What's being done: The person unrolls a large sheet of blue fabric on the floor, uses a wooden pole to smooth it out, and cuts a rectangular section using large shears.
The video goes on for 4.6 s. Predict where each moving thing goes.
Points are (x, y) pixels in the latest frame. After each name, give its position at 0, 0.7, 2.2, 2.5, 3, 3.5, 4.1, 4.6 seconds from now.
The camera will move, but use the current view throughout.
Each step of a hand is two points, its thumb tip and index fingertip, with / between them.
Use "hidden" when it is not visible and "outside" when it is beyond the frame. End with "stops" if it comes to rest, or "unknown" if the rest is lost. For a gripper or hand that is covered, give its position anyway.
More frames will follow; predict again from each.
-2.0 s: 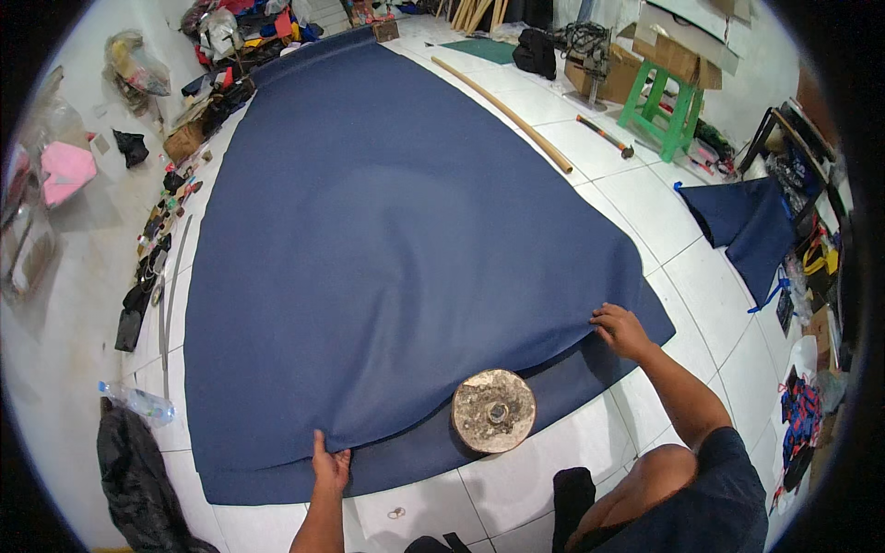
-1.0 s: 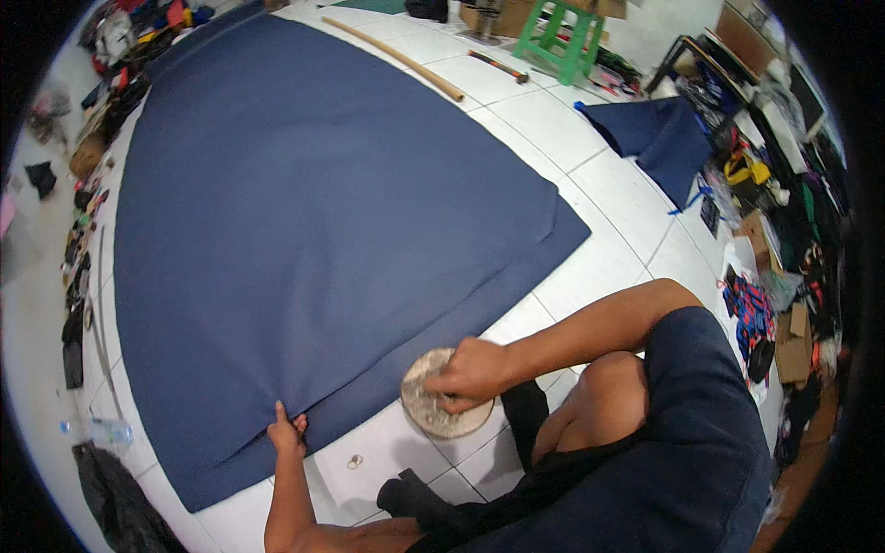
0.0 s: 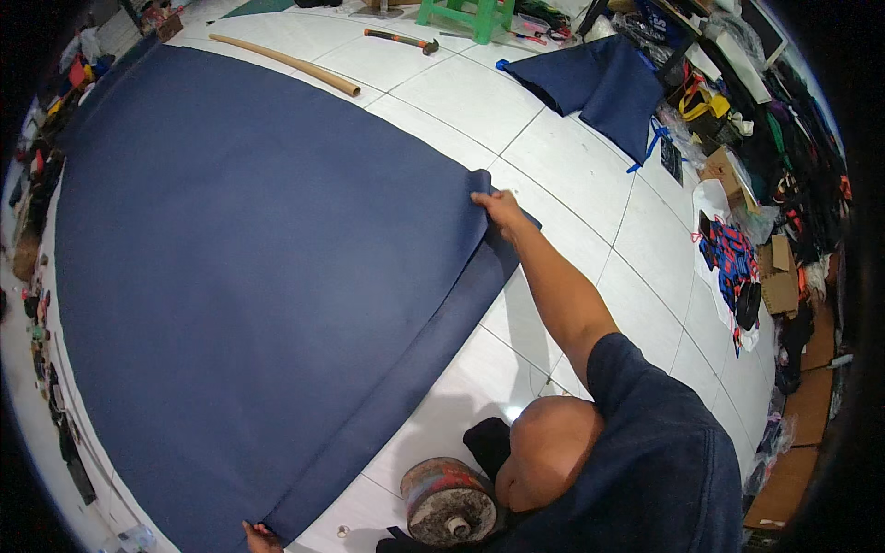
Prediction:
large blue fabric sheet: (249, 263) (267, 267) (267, 271) (268, 274) (285, 303) (262, 379) (212, 403) (174, 240)
left hand: (241, 521)/(254, 524) (268, 536)/(274, 542) (270, 544)/(278, 539) (270, 543)/(278, 539) (272, 536)/(282, 537) (280, 534)/(290, 542) (275, 537)/(285, 541) (316, 513)/(287, 505)
right hand: (474, 195)/(489, 198) (522, 216)/(526, 214) (523, 219)/(525, 218) (526, 218)/(528, 219) (540, 211)/(542, 213) (425, 395)/(411, 388) (436, 384)/(417, 378) (426, 435)/(407, 415)

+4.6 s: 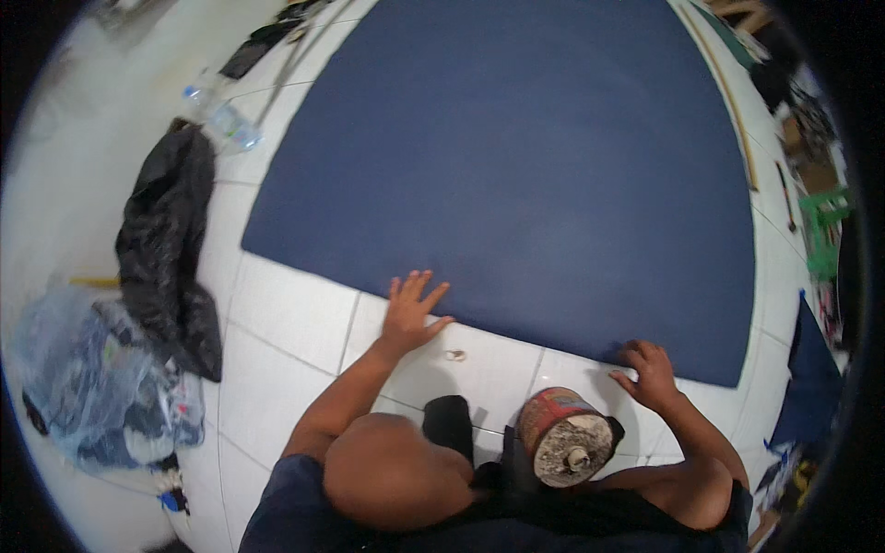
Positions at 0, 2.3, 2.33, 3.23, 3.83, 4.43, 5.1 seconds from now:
left hand: (444, 319)/(440, 285) (841, 295)/(819, 309) unknown

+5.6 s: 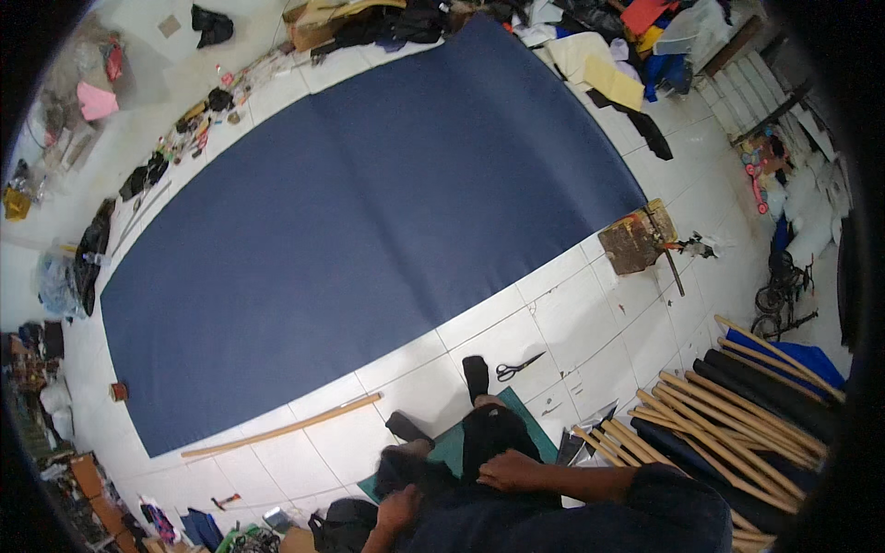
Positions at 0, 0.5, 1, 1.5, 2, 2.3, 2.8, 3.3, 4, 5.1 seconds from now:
large blue fabric sheet: (346, 235) (346, 235) (366, 252) (382, 283) (378, 282) (381, 266) (313, 277) stops
long tan pole: (283, 430) (283, 430) (283, 430) (283, 430) (283, 430) (283, 430) (283, 430) (283, 430) (299, 419) (302, 365)
left hand: (422, 502)/(417, 496) (368, 384)/(367, 384) (336, 372)/(336, 378) (329, 378)/(334, 379) (337, 376)/(332, 385) (360, 365)/(344, 365) (387, 356)/(381, 347) (383, 351)/(373, 344) (328, 401)/(326, 411) (338, 358)/(322, 365)
right hand: (483, 485)/(486, 478) (483, 315)/(484, 313) (495, 254)/(499, 252) (503, 257)/(502, 251) (509, 265)/(521, 267) (507, 266)/(517, 269) (489, 279)/(501, 273) (432, 330)/(424, 328) (433, 328)/(429, 323) (386, 338)/(373, 329)

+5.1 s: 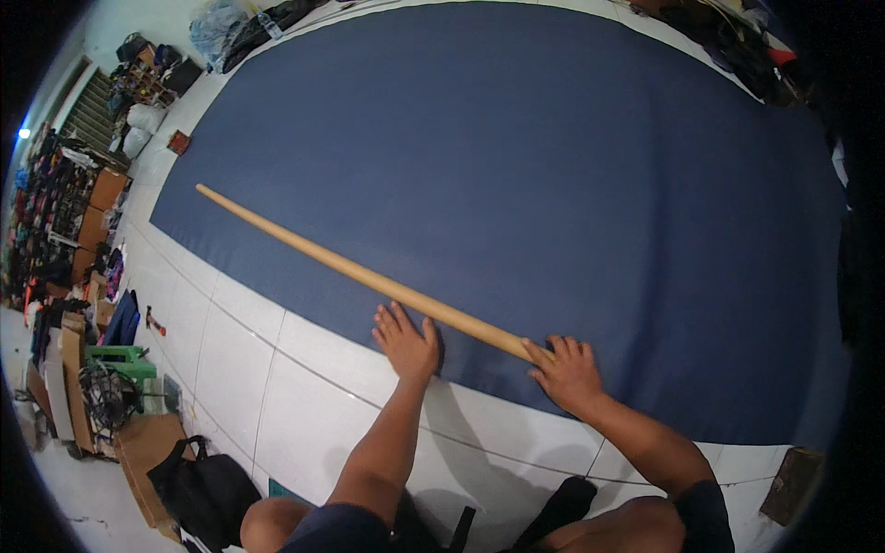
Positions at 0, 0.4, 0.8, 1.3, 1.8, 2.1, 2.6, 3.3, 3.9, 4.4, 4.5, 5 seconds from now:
long tan pole: (366, 276) (360, 141) (409, 74) (254, 199) (270, 185) (426, 135) (734, 214) (350, 291) (321, 384) stops
large black shears: hidden hidden hidden hidden hidden hidden hidden hidden (616, 551) (619, 532) (620, 528) (622, 507)
left hand: (427, 321)/(392, 305) (428, 327)/(393, 310) (434, 331)/(399, 312) (441, 334)/(408, 318) (435, 333)/(399, 314) (424, 331)/(390, 313) (406, 315)/(379, 301) (375, 340)/(362, 349) (364, 351)/(336, 341) (498, 324)/(497, 299) (529, 378)/(536, 352) (587, 422)/(600, 407)
right hand: (535, 372)/(534, 338) (480, 191)/(478, 168) (458, 127)/(469, 120) (318, 239)/(318, 217) (349, 229)/(348, 208) (535, 254)/(543, 227) (715, 389)/(727, 377) (513, 449)/(514, 418) (608, 538)/(614, 548) outside outside (587, 535)/(593, 533)

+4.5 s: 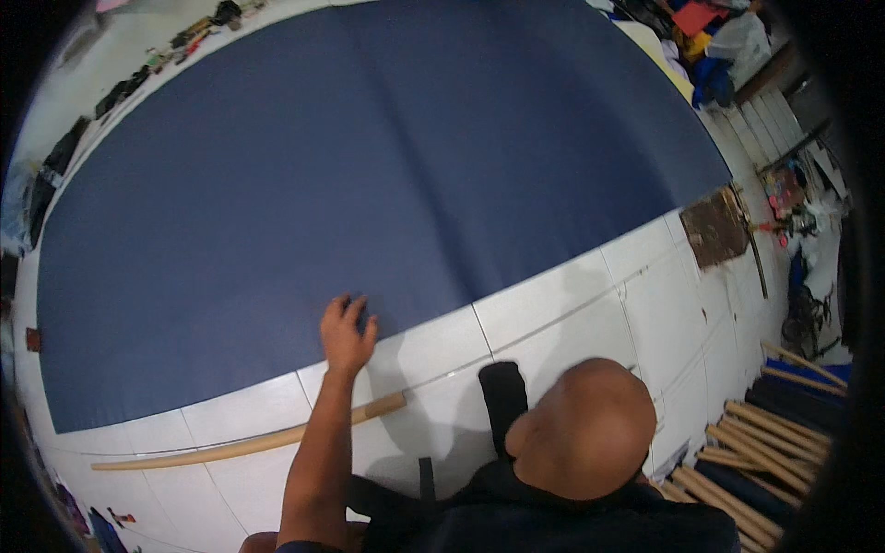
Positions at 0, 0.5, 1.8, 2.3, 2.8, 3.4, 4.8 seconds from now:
large black shears: (574, 370) (557, 354) (477, 347) (455, 296) (440, 254) (415, 186) (372, 113)
left hand: (368, 320)/(357, 297) (450, 317)/(449, 299) (450, 315)/(452, 307) (448, 319)/(449, 310) (443, 332)/(447, 311) (450, 343)/(446, 314) (373, 155)/(352, 141)
right hand: (578, 407)/(590, 413) (550, 396)/(555, 391) (476, 365)/(482, 375) (459, 326)/(465, 339) (437, 273)/(448, 298) (408, 202)/(423, 226) (365, 120)/(377, 140)

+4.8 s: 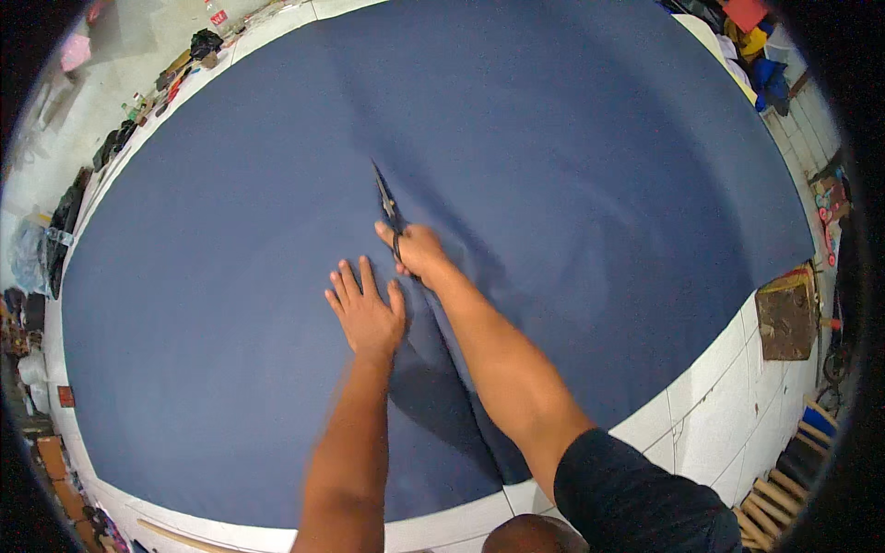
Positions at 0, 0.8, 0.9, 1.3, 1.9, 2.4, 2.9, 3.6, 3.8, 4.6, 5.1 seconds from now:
large blue fabric sheet: (401, 249) (401, 249) (401, 249) (401, 249) (401, 249) (401, 249) (401, 249) (401, 249) (401, 249) (401, 249) (460, 156)
large black shears: (389, 210) (375, 147) (369, 141) (354, 97) (353, 106) (325, 45) (367, 60) (570, 219) (662, 396) hidden hidden
left hand: (394, 285)/(364, 261) (407, 314)/(376, 287) (407, 317)/(376, 290) (409, 317)/(378, 291) (329, 124)/(310, 114) (335, 136)/(315, 127) (339, 130)/(318, 124) (253, 248)/(237, 232) (223, 499)/(213, 492) outside outside
right hand: (380, 225)/(400, 252) (361, 164)/(379, 186) (358, 156)/(375, 179) (342, 109)/(359, 128) (340, 112)/(361, 130) (315, 51)/(328, 63) (352, 74)/(372, 78) (543, 246)/(572, 239) (638, 415)/(652, 415) (591, 465)/(598, 450) (624, 340)/(612, 357)

